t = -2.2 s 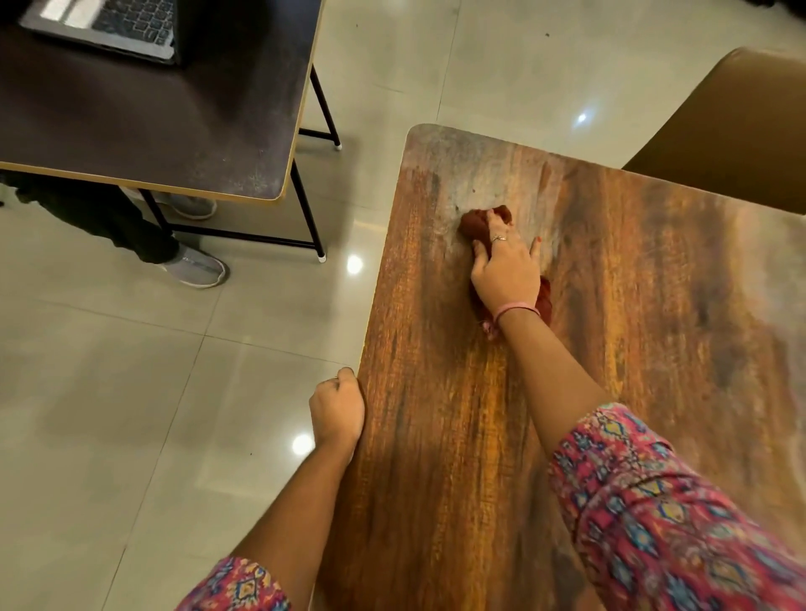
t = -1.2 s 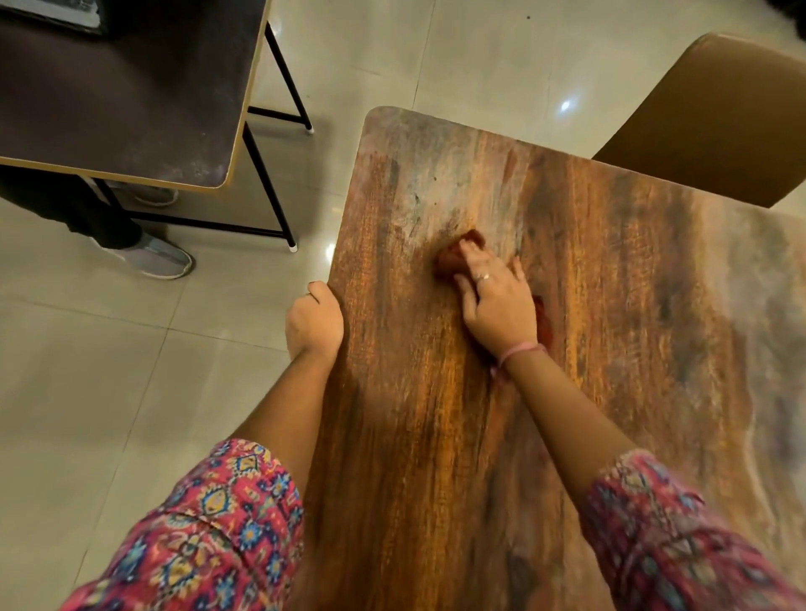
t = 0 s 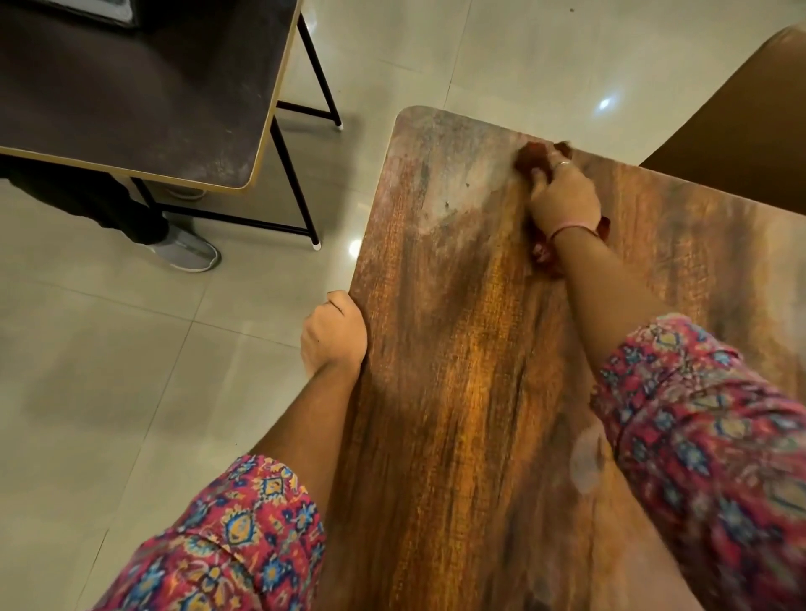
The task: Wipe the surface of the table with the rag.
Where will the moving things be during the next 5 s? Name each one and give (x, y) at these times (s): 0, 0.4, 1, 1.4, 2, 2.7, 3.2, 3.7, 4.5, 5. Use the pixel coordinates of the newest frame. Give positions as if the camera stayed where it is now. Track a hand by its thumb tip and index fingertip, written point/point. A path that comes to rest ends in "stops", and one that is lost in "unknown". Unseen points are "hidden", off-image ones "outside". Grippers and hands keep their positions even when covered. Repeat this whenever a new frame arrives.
dark red rag: (559, 202) (459, 248) (476, 165) (413, 246) (448, 133) (466, 175) (458, 311) (521, 163) (515, 219) (502, 276)
left hand: (327, 293)/(351, 323) (325, 292)/(342, 320) (326, 291)/(346, 320) (325, 292)/(345, 319) (325, 291)/(345, 320) (327, 290)/(347, 319) (328, 289)/(342, 316) (327, 290)/(344, 317) (326, 290)/(334, 315) (328, 291)/(335, 316)
right hand: (537, 172)/(547, 147) (414, 228)/(417, 197) (443, 137)/(447, 113) (362, 232)/(351, 210) (419, 103)/(427, 85) (432, 149)/(442, 122) (404, 298)/(406, 259) (499, 135)/(509, 113) (480, 199)/(479, 167) (461, 272)/(449, 238)

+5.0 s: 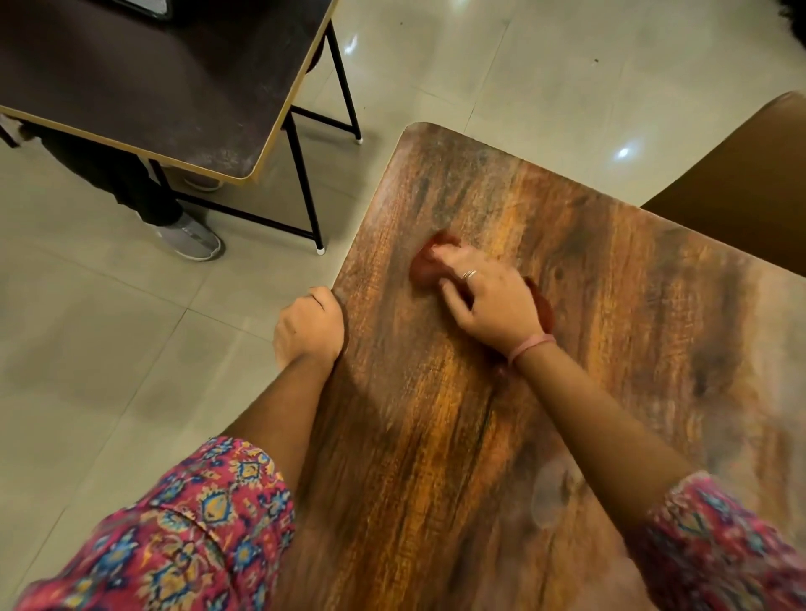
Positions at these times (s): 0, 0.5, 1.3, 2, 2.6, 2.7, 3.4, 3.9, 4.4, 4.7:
dark red rag: (482, 294) (496, 318) (454, 313) (445, 274) (582, 214) (570, 212) (409, 202) (401, 302) (484, 257) (554, 309)
right hand: (442, 284)/(436, 250) (464, 292)/(479, 259) (411, 294)/(416, 262) (402, 259)/(402, 228) (571, 180)/(593, 166) (563, 176)/(588, 165) (373, 177)/(374, 150) (359, 309)/(349, 268) (444, 248)/(450, 213) (519, 300)/(512, 262)

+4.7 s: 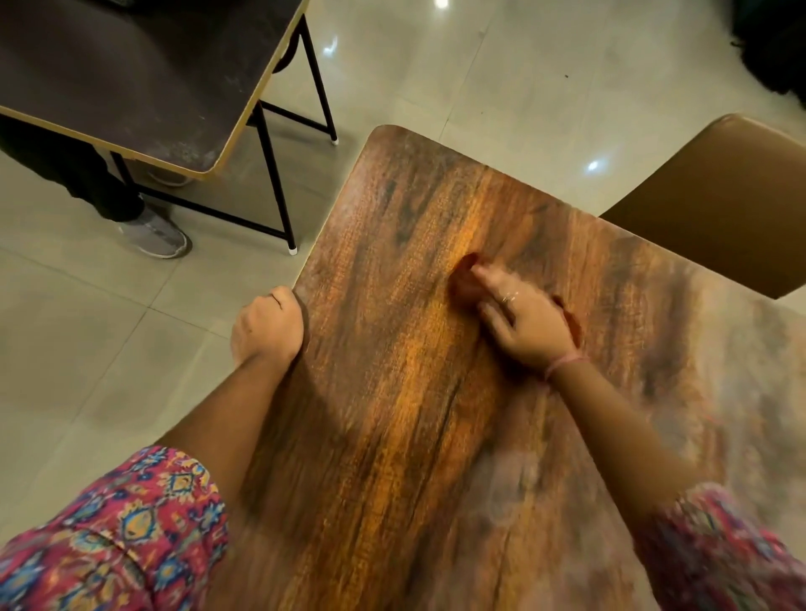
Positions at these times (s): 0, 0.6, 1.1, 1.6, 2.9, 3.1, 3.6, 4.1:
dark red rag: (516, 311) (499, 483) (466, 478) (333, 308) outside (272, 524) outside outside
left hand: (270, 285)/(270, 308) (272, 287)/(267, 305) (246, 343)/(250, 375) (210, 398)/(232, 411) (190, 398)/(228, 405) (176, 445)/(213, 460) outside outside
right hand: (483, 302)/(477, 266) (457, 489)/(447, 438) (434, 436)/(458, 398) (294, 284)/(314, 250) outside/(134, 583) (241, 502)/(258, 447) outside outside

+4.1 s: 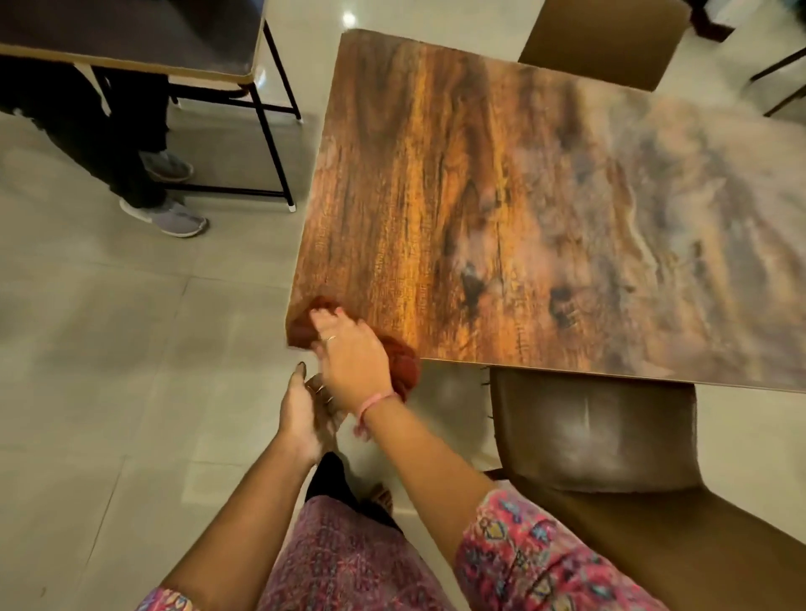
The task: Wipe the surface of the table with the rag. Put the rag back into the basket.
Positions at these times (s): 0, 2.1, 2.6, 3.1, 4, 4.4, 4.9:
dark red rag: (353, 349) (550, 341) (279, 339) (374, 510) outside outside outside
left hand: (306, 363)/(340, 367) (352, 378)/(367, 390) unknown
right hand: (318, 341)/(316, 309) (537, 323)/(553, 300) (248, 329)/(248, 295) (413, 467)/(399, 444) outside outside outside

